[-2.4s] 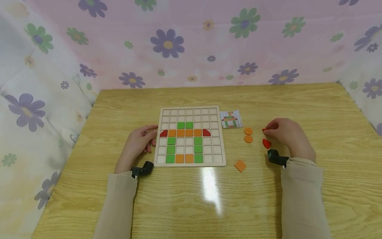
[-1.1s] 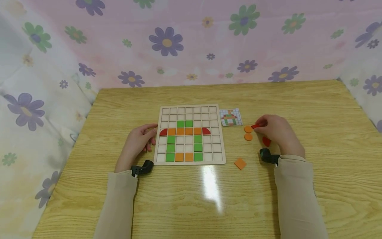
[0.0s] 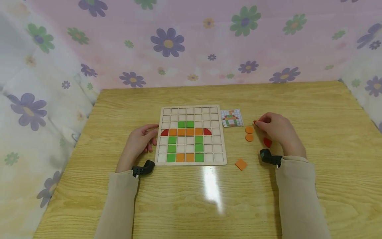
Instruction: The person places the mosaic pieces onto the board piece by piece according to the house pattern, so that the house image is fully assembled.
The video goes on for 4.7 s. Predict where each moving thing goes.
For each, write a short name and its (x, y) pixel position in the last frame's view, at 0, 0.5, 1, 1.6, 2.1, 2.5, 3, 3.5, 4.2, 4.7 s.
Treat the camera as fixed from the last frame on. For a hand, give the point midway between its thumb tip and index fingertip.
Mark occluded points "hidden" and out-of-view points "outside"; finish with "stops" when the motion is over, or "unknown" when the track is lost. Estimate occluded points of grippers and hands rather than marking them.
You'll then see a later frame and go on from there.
red quarter-circle tile: (255, 122) (244, 121) (234, 123) (222, 126) (210, 125) (196, 124) (181, 122) (174, 124) stops
right hand: (261, 124) (249, 122) (237, 122) (224, 124) (212, 126) (197, 124) (183, 121) (177, 122) (177, 122) (174, 120)

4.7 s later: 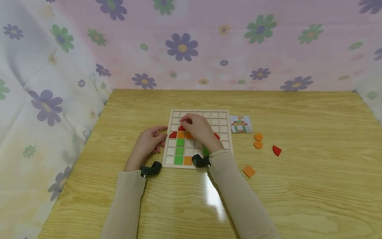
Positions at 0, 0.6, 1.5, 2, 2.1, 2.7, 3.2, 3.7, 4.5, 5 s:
red quarter-circle tile: (277, 151) (277, 151) (277, 151) (277, 151) (277, 151) (277, 151) (278, 150) (272, 151) (267, 141) (266, 138)
right hand: (184, 122) (190, 132) (229, 126) (241, 127) (242, 128) (262, 136) (277, 141) (272, 145) (271, 143) (269, 141)

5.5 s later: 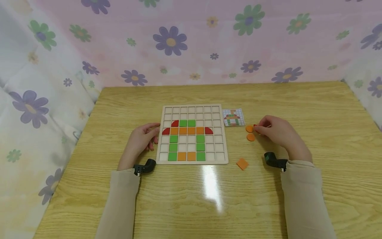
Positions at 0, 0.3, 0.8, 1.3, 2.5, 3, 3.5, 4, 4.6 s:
red quarter-circle tile: (255, 125) (254, 121) (251, 116) (246, 115) (220, 117) (210, 114) (202, 120) stops
right hand: (261, 129) (259, 123) (251, 117) (248, 116) (224, 114) (212, 111) (204, 117) (201, 119) (202, 121)

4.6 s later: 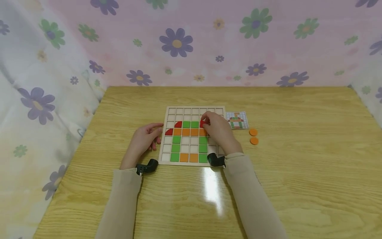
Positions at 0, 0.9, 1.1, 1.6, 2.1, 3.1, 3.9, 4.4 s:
right hand: (205, 123) (204, 123) (203, 123) (200, 124) (210, 127) (222, 156) (236, 161) (244, 168)

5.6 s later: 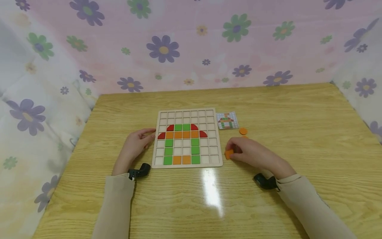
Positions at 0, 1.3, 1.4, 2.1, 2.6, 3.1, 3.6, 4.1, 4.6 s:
orange square tile: (229, 154) (202, 145) (200, 143) (195, 126) (193, 120) (188, 117) (185, 119) stops
right hand: (232, 154) (206, 144) (204, 143) (197, 126) (195, 119) (191, 115) stops

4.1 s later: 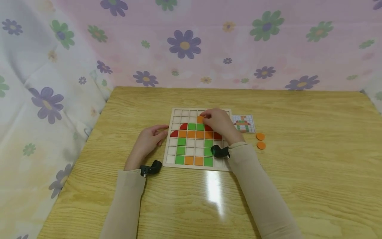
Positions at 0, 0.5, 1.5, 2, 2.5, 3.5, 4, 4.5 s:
orange round tile: (260, 136) (260, 136) (260, 136) hidden hidden (261, 136) (261, 134) (265, 130)
right hand: (204, 118) (206, 118) (216, 125) (229, 129) (249, 130) (265, 136) (265, 134) (267, 130)

